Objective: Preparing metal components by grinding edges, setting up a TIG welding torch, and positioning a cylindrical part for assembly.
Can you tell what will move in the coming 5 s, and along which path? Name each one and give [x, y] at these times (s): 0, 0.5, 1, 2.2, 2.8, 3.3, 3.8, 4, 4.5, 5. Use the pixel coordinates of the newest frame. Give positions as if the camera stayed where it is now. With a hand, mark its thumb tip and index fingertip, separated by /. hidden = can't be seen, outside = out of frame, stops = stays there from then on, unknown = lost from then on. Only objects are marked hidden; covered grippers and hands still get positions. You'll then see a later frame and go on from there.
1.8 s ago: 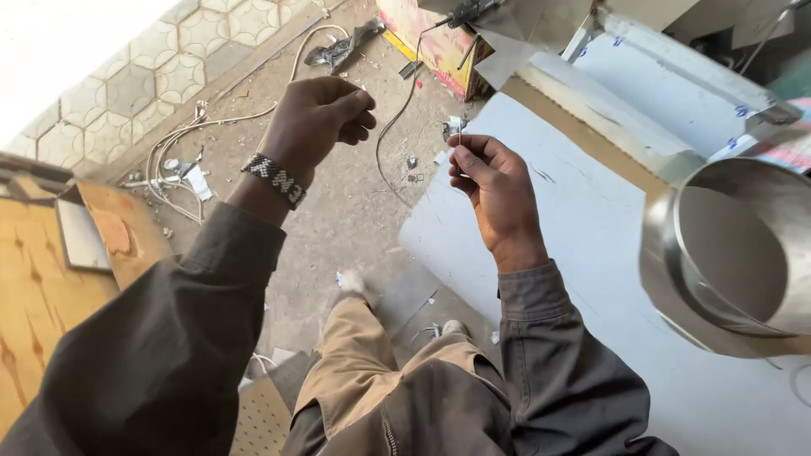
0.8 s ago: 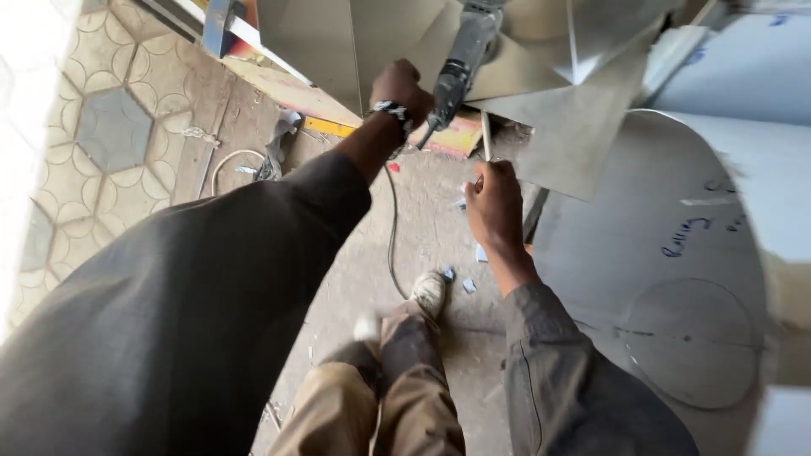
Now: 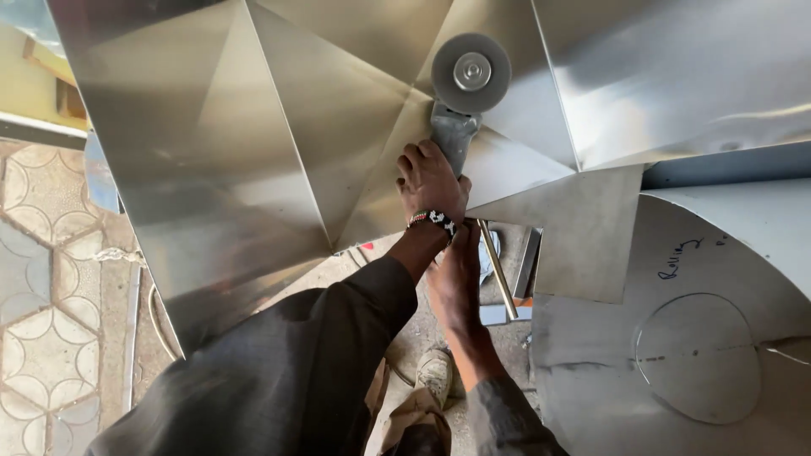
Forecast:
thin tungsten electrode: hidden [504, 123] [497, 102] [498, 107] [491, 108] [500, 102] stops
right hand: [424, 253]/[447, 229] [520, 135]/[521, 124] [508, 111]/[508, 111] [506, 118]/[504, 116] [502, 119]/[499, 118] [508, 114]/[514, 108] [507, 116]/[506, 114] [507, 121]/[505, 117] [513, 111]/[519, 108] [509, 117]/[508, 115]

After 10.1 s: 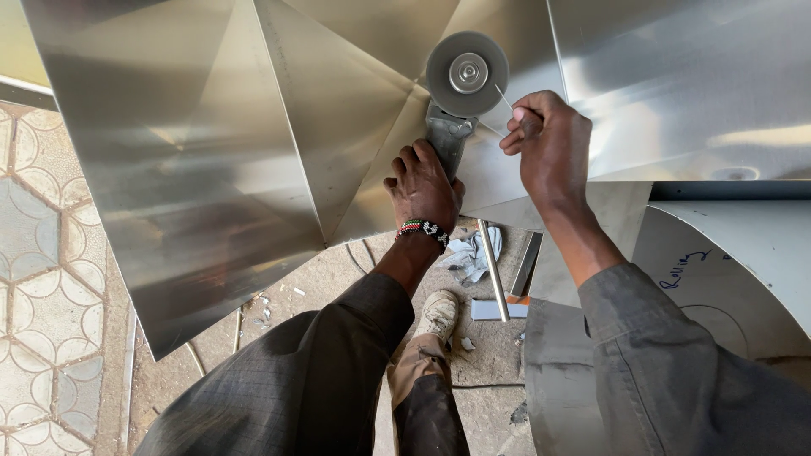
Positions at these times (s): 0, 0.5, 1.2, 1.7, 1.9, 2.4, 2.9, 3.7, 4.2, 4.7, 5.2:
thin tungsten electrode: [508, 104] [511, 101] [515, 96] [552, 98] [560, 99] [553, 99] [535, 108] [521, 107] [510, 107] [504, 107] [501, 109]
right hand: [522, 109]/[513, 115] [517, 113]/[522, 108] [529, 104]/[520, 104] [558, 96]/[554, 88] [565, 92]/[560, 86] [555, 98]/[558, 83] [530, 105]/[536, 98] [526, 124]/[530, 109] [521, 120]/[520, 118] [516, 122]/[511, 121] [513, 123]/[505, 123]

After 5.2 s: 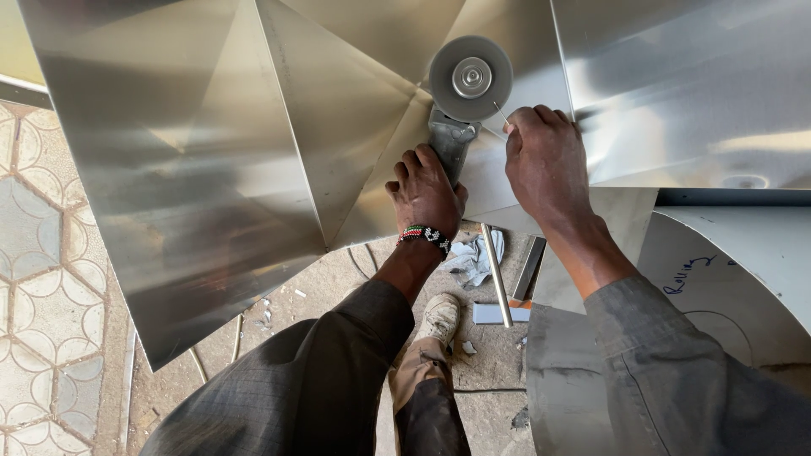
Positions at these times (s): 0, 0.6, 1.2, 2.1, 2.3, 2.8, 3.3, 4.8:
right hand: [517, 131]/[509, 130] [524, 128]/[521, 127] [520, 133]/[512, 127] [521, 132]/[517, 131] [518, 134]/[514, 133] [520, 136]/[515, 131] [523, 128]/[522, 125] [532, 124]/[531, 115]

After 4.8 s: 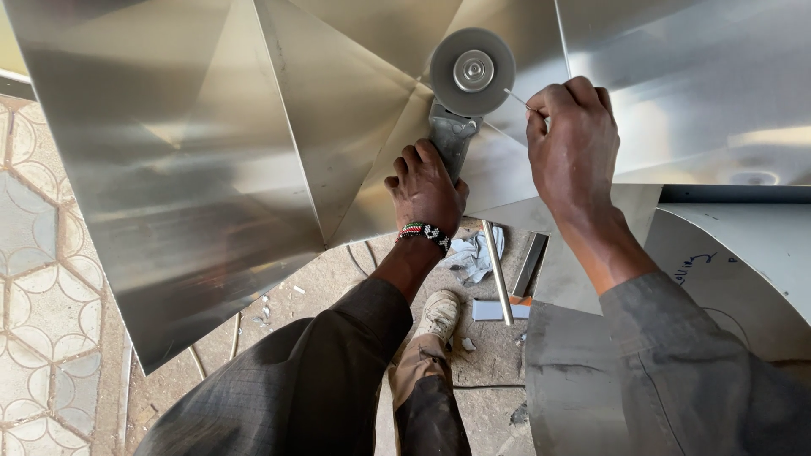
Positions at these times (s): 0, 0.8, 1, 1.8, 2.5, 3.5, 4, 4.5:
right hand: [535, 120]/[534, 110] [527, 113]/[531, 104] [527, 115]/[533, 110] [537, 115]/[530, 114] [533, 121]/[521, 116] [536, 117]/[524, 120] [521, 122]/[517, 120] [517, 113]/[513, 119]

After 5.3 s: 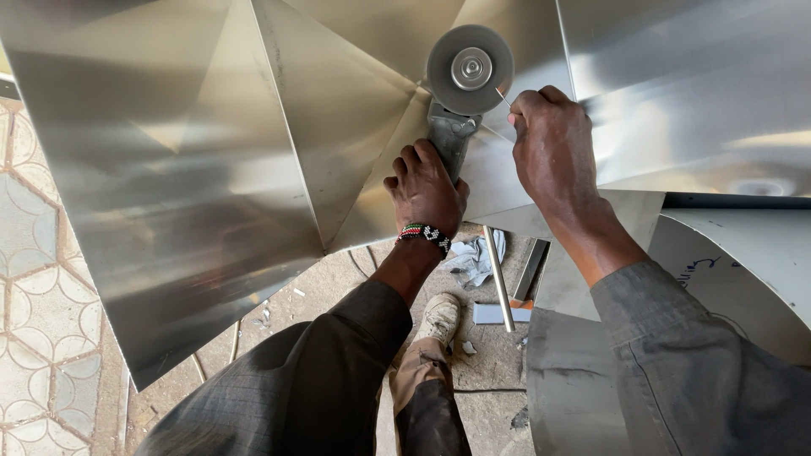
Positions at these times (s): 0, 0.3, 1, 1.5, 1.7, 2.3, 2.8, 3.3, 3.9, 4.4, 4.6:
thin tungsten electrode: [507, 103] [499, 118] [514, 102] [510, 104] [506, 104] [513, 102] [510, 102] [509, 101] [514, 97] [516, 106] [517, 103]
right hand: [523, 122]/[513, 119] [509, 129]/[507, 136] [529, 118]/[530, 119] [534, 126]/[520, 124] [514, 117]/[511, 122] [521, 118]/[521, 113] [520, 115]/[519, 116] [520, 111]/[518, 112] [517, 113]/[525, 87] [527, 121]/[538, 103] [533, 117]/[528, 109]

